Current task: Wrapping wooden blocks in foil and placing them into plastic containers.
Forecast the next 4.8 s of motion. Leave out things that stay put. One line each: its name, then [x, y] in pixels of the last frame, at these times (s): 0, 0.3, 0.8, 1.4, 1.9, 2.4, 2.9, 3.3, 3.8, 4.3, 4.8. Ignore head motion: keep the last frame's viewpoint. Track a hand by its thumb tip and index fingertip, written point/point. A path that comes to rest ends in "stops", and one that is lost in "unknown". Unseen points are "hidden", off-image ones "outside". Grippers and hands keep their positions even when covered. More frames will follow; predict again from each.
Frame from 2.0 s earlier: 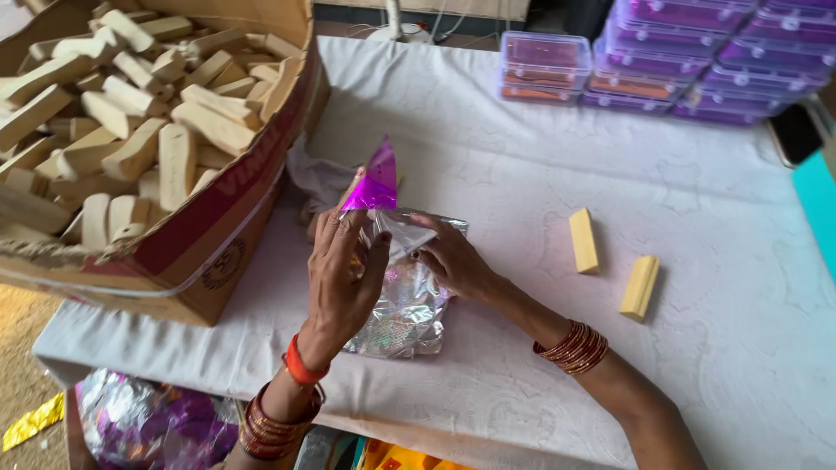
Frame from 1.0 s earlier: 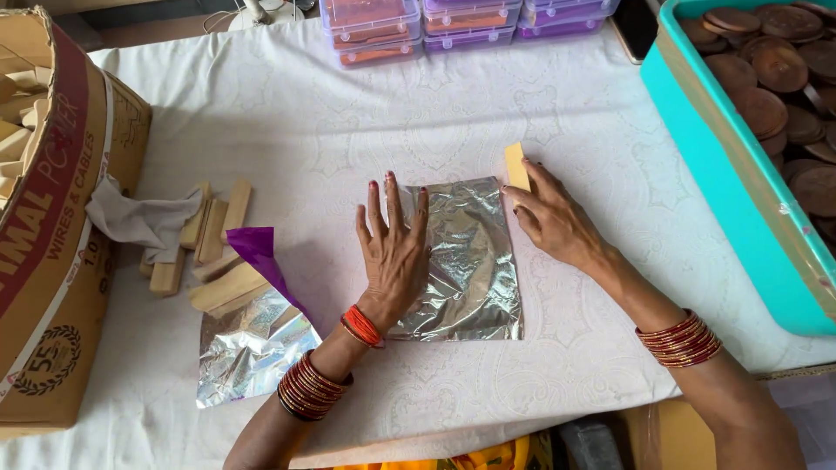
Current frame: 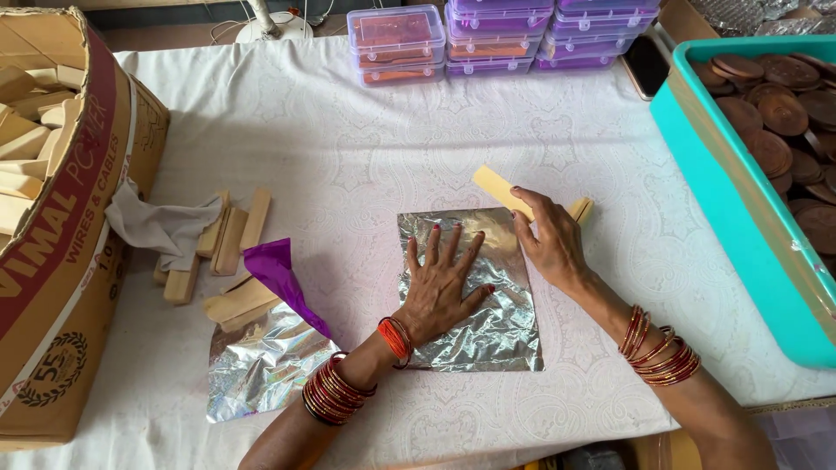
pale wooden block: [504, 192] [468, 220] [463, 256] [457, 261] [457, 261] [457, 261] [457, 261] [457, 261] [457, 261] [442, 270] [441, 270]
grooved pale wooden block: [579, 211] [579, 211] [579, 211] [558, 224] [552, 220] [564, 201] [581, 205] [570, 198] [438, 264] [430, 267] [426, 267]
white cloth rag: [162, 225] [162, 225] [162, 225] [162, 225] [162, 225] [162, 225] [162, 225] [162, 225] [162, 225] [172, 392] [114, 253]
left hand: [494, 289]/[480, 234] [423, 225]/[411, 204] [442, 234]/[436, 223] [427, 224]/[428, 217] [421, 223]/[428, 222] [421, 223]/[428, 226] [420, 223]/[429, 225] [420, 223]/[430, 228] [414, 236]/[424, 229] [191, 409]/[143, 393] [79, 263]/[84, 263]
right hand: [516, 215]/[518, 191] [485, 240]/[487, 213] [476, 273]/[468, 240] [541, 236]/[573, 191] [552, 238]/[568, 218] [572, 215]/[564, 185] [602, 208]/[576, 198] [578, 211]/[569, 198] [466, 287]/[450, 263] [463, 282]/[448, 254] [463, 280]/[448, 252]

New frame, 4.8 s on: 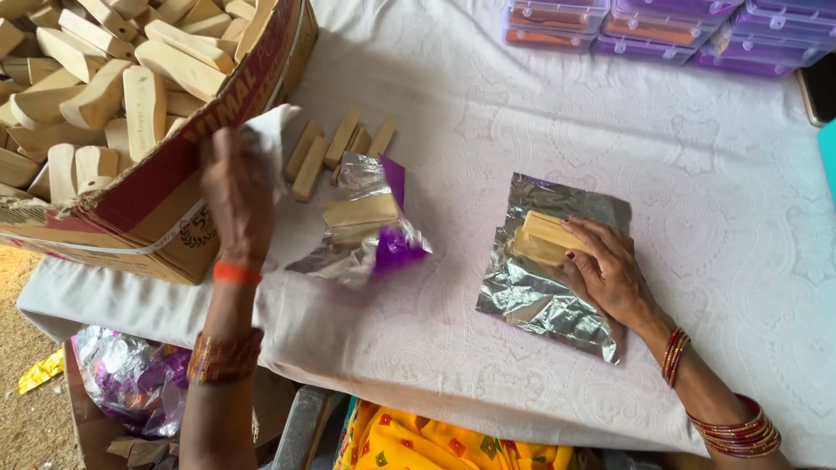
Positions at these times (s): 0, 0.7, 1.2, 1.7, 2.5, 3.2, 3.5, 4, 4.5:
pale wooden block: [555, 239] [556, 241] [559, 240] [559, 239] [571, 241] [582, 243] stops
grooved pale wooden block: [559, 226] [560, 228] [563, 227] [562, 227] [574, 230] [584, 233] stops
white cloth rag: [268, 144] [305, 118] hidden hidden [309, 146] stops
rounded wooden block: [299, 150] [304, 153] [307, 154] [301, 159] [290, 167] stops
left hand: [250, 141]/[252, 142] [315, 134]/[297, 151] [329, 153]/[300, 148] [321, 142]/[311, 139] [530, 253]/[547, 212] [543, 239]/[558, 215] [540, 249]/[561, 213] [538, 247]/[555, 212] [536, 245]/[550, 212]
right hand: [571, 256]/[567, 223] [573, 262]/[566, 228] [574, 261]/[567, 227] [577, 257]/[570, 225] [609, 268]/[607, 220] [610, 267]/[605, 228] stops

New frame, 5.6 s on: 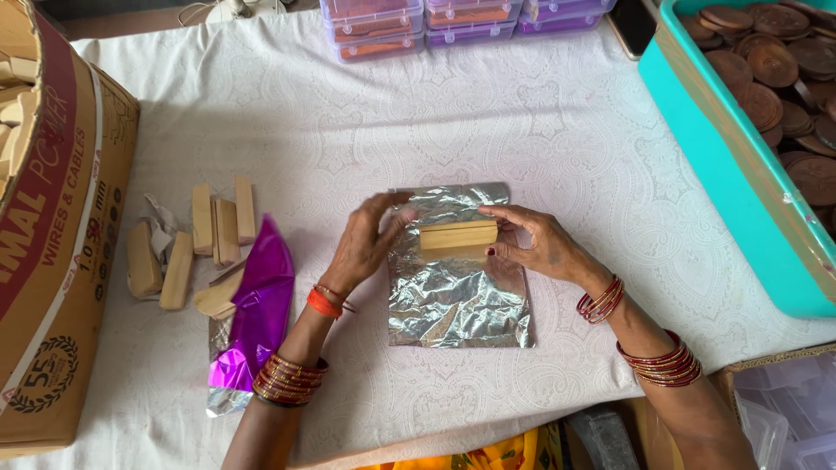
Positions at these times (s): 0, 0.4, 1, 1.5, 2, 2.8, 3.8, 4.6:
left hand: [417, 227]/[415, 203] [420, 203]/[401, 181] [415, 202]/[408, 191] [421, 202]/[407, 183] [417, 212]/[419, 200] [413, 239]/[407, 222] [451, 245]/[454, 220] [446, 235]/[448, 231]
right hand: [490, 256]/[478, 211] [484, 254]/[473, 209] [485, 262]/[473, 219] [491, 244]/[484, 201] [473, 235]/[472, 166] [483, 247]/[462, 221] [493, 259]/[475, 251] [521, 253]/[503, 247]

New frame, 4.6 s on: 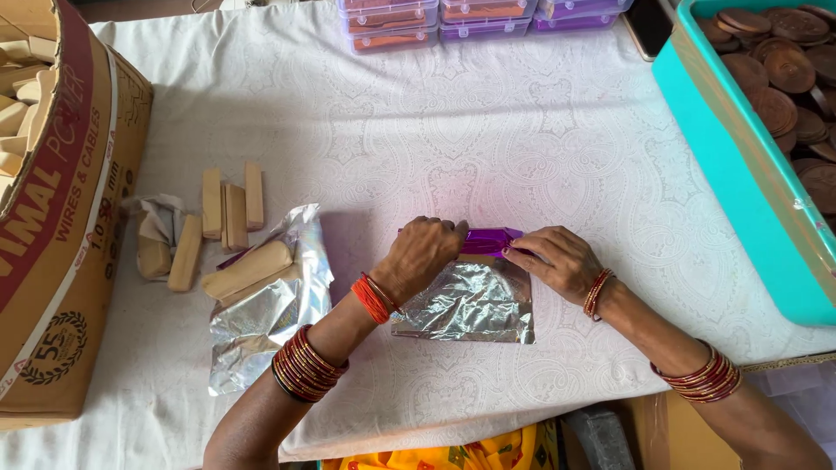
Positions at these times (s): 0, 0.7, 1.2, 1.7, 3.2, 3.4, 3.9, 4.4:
left hand: [450, 238]/[452, 235] [453, 248]/[451, 235] [456, 254]/[463, 219] [465, 250]/[452, 238] [466, 267]/[461, 239] [465, 272]/[463, 236] [465, 276]/[464, 234] [471, 275]/[462, 237]
right hand: [525, 258]/[507, 252] [475, 254]/[467, 228] [474, 259]/[470, 231] [469, 258]/[469, 232] [477, 265]/[493, 206] [503, 273]/[526, 191] [480, 265]/[471, 235] [482, 284]/[479, 252]

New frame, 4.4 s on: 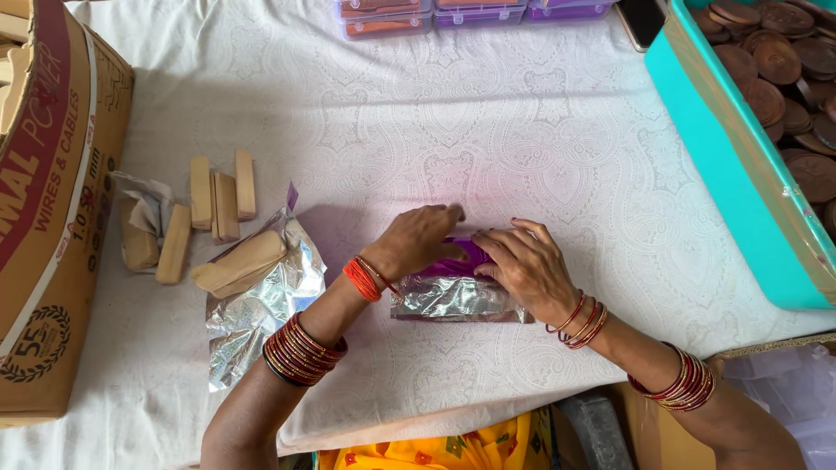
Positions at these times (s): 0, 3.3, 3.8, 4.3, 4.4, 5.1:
purple and silver foil sheet: [457, 275] [478, 321] [476, 321] [475, 321] [475, 325] [460, 318]
clear plastic hinged container: hidden hidden hidden outside [791, 291] [477, 239]
left hand: [468, 264]/[458, 226] [467, 339]/[460, 318] [468, 346]/[463, 324] [464, 347]/[458, 326] [461, 349]/[457, 327] [442, 350]/[437, 318]
right hand: [479, 273]/[476, 241] outside unknown

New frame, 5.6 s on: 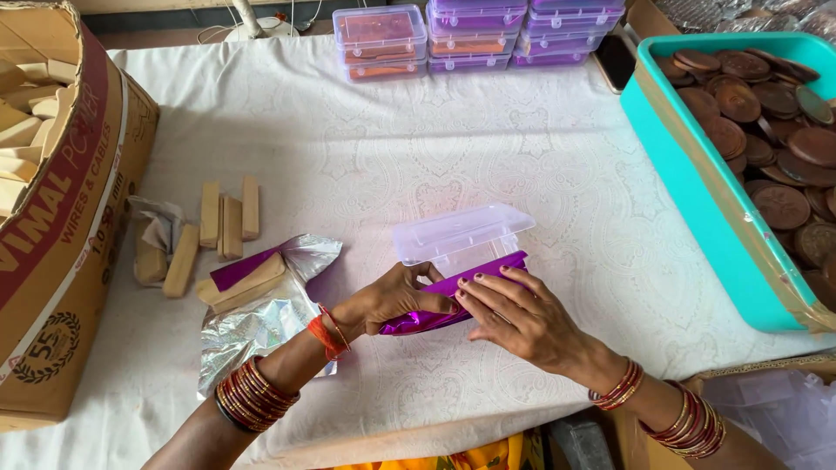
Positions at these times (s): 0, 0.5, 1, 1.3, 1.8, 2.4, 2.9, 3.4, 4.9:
purple and silver foil sheet: [452, 295] [462, 306] [443, 261] [439, 240] [441, 241] [453, 240] stops
left hand: [451, 310]/[445, 295] [461, 324]/[450, 294] [402, 268]/[405, 245] [378, 264]/[407, 232] [413, 262]/[412, 235] [410, 262]/[405, 239] [410, 262]/[395, 227] [411, 266]/[409, 245] [376, 253]/[382, 223]
right hand: [472, 338]/[463, 295] [478, 332]/[469, 303] [475, 283]/[473, 256] [463, 252]/[461, 225] [461, 253]/[461, 230] [495, 246]/[485, 225] [504, 267]/[507, 224] [497, 289]/[500, 233] [490, 309]/[483, 277]

